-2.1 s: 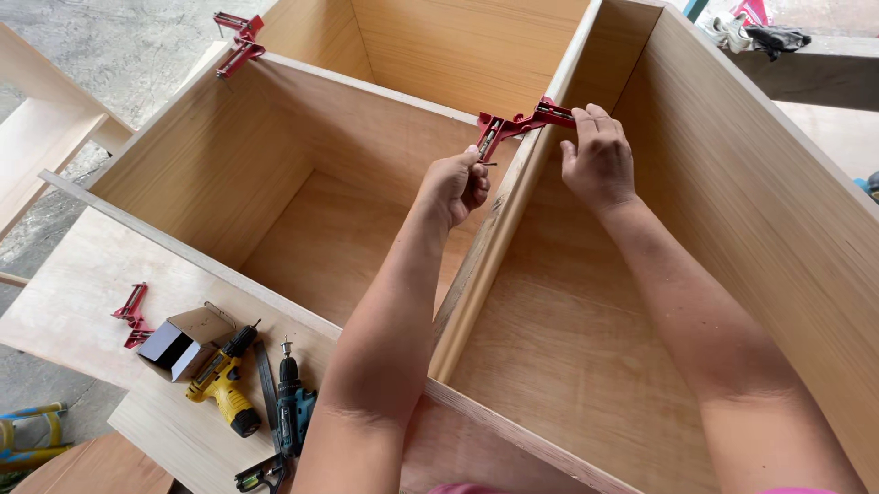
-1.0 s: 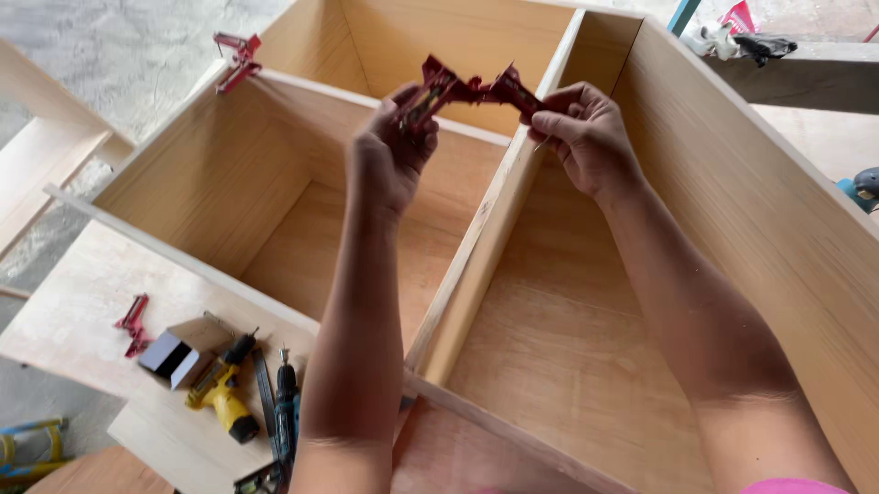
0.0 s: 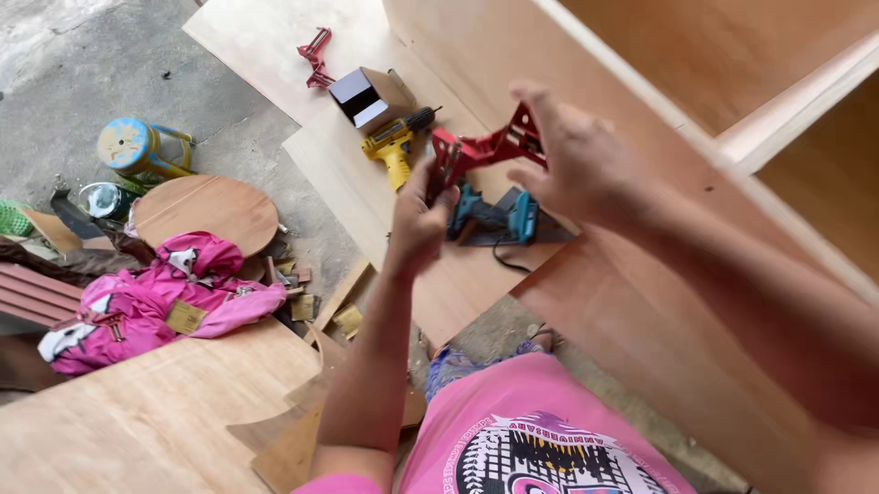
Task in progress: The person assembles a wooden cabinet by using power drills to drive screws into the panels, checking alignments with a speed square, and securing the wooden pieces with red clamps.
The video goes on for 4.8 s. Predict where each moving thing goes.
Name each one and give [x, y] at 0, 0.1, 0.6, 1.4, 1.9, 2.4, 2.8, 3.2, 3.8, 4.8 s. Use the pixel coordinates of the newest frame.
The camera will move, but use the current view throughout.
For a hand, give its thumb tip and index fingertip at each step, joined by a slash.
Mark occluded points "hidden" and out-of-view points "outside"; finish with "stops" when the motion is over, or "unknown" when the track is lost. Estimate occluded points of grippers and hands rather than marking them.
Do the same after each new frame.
red corner clamp: [483, 148] [476, 185] [561, 288] [601, 302] [601, 302] hidden hidden hidden hidden hidden
left hand: [456, 189]/[451, 151] [444, 216]/[439, 183] [517, 300]/[509, 276] [416, 293]/[417, 282] [229, 245]/[234, 233] [145, 146]/[150, 139] [120, 58]/[133, 55] outside outside outside
right hand: [516, 173]/[520, 96] [491, 201]/[496, 144] [576, 305]/[602, 288] [495, 237]/[498, 224] [280, 152]/[279, 146] [286, 64]/[289, 51] [305, 40]/[308, 40] outside outside outside

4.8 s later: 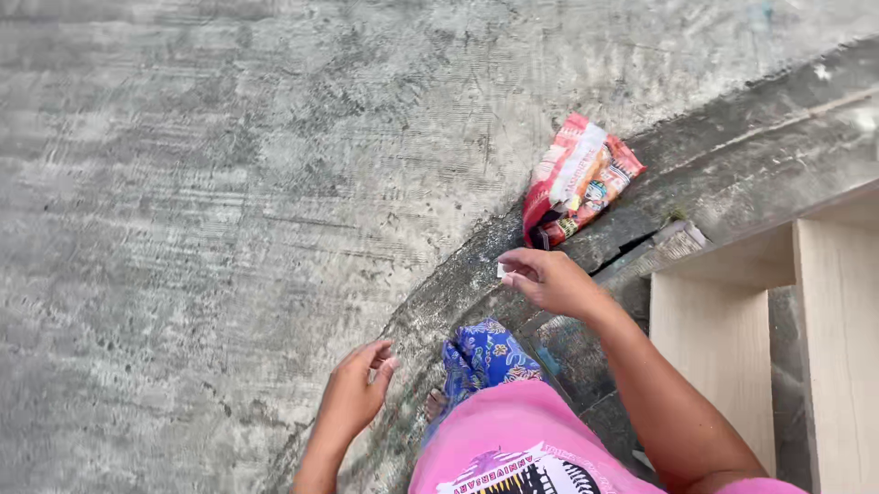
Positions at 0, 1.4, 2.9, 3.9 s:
left hand: [396, 365]/[392, 345] outside outside unknown
right hand: [508, 283]/[500, 265] outside outside outside

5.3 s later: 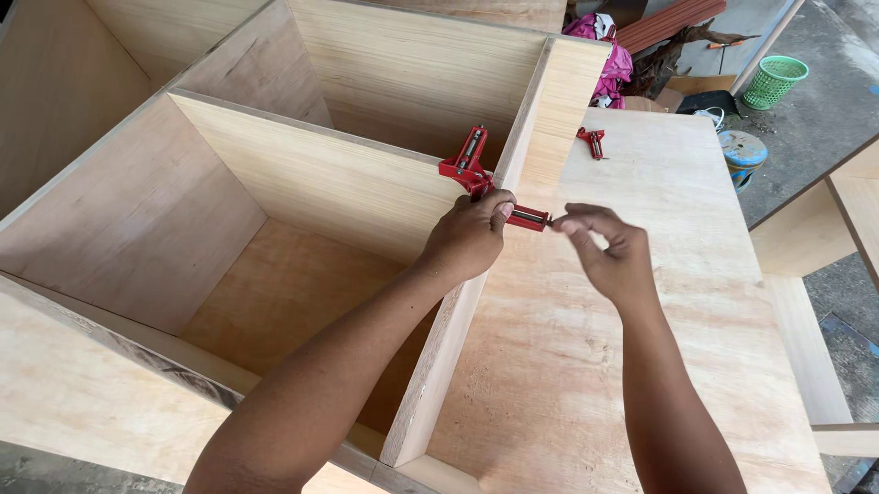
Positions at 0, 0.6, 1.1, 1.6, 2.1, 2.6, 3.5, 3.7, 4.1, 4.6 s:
red corner clamp: [479, 184] [496, 194] [506, 186] [509, 185] [511, 181] [513, 179] [508, 180] [508, 179] [514, 175] [514, 164]
left hand: [507, 206]/[514, 199] [476, 149]/[458, 162] [466, 154]/[452, 163] [468, 149]/[457, 161] [470, 151]/[455, 164] [471, 150]/[456, 164] [470, 149]/[455, 164] [468, 150]/[455, 164] [469, 143]/[460, 165] [485, 133]/[464, 152]
right hand: [558, 223]/[553, 216] [473, 121]/[483, 132] [443, 122]/[454, 134] [466, 80]/[473, 105] [505, 143]/[465, 137] [481, 114]/[447, 107] [467, 77]/[460, 127] [468, 64]/[446, 120] [483, 57]/[462, 112] [504, 101]/[492, 88]

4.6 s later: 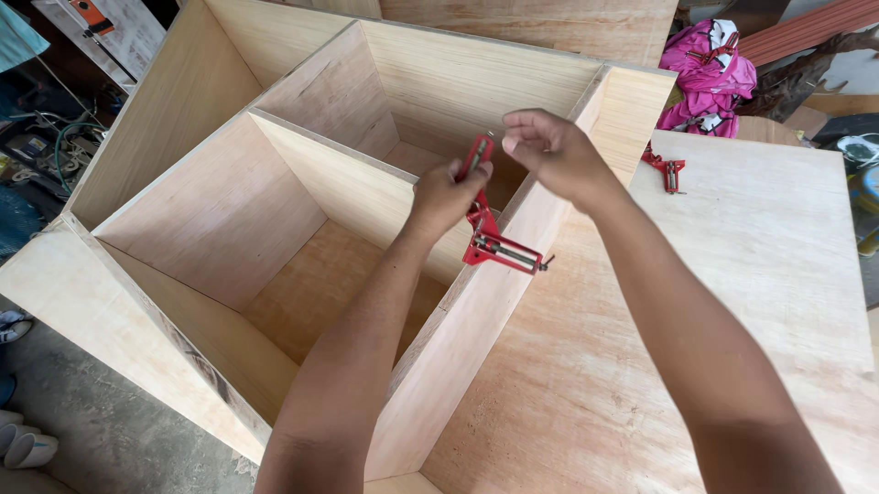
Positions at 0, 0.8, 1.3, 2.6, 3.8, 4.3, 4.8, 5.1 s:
red corner clamp: [482, 215] [668, 323] [645, 213] stops
wooden cabinet frame with dividers: [330, 199] [330, 199] [330, 199] [332, 450] outside outside outside outside
left hand: [493, 171]/[477, 185] [547, 395]/[542, 371] [545, 406]/[532, 388] outside outside outside outside outside
right hand: [507, 141]/[501, 126] [657, 334]/[654, 338] [605, 356]/[613, 338] outside outside outside outside outside

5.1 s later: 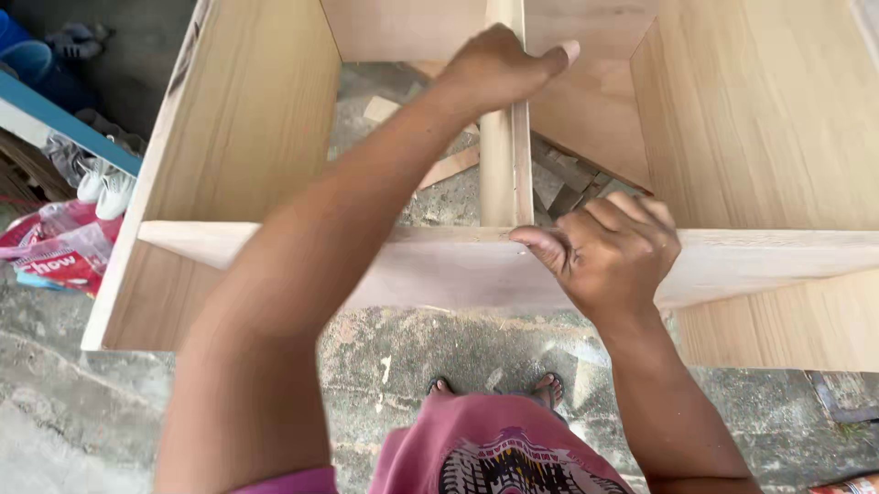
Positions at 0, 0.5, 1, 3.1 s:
wooden cabinet frame with dividers: [505, 158] [498, 111] [484, 146] [487, 132]
left hand: [569, 54]/[501, 65] [511, 133]/[503, 117] [486, 181]/[492, 150] [373, 321]/[403, 319]
right hand: [509, 230]/[574, 248] [493, 270]/[538, 278] [467, 318]/[512, 324] outside

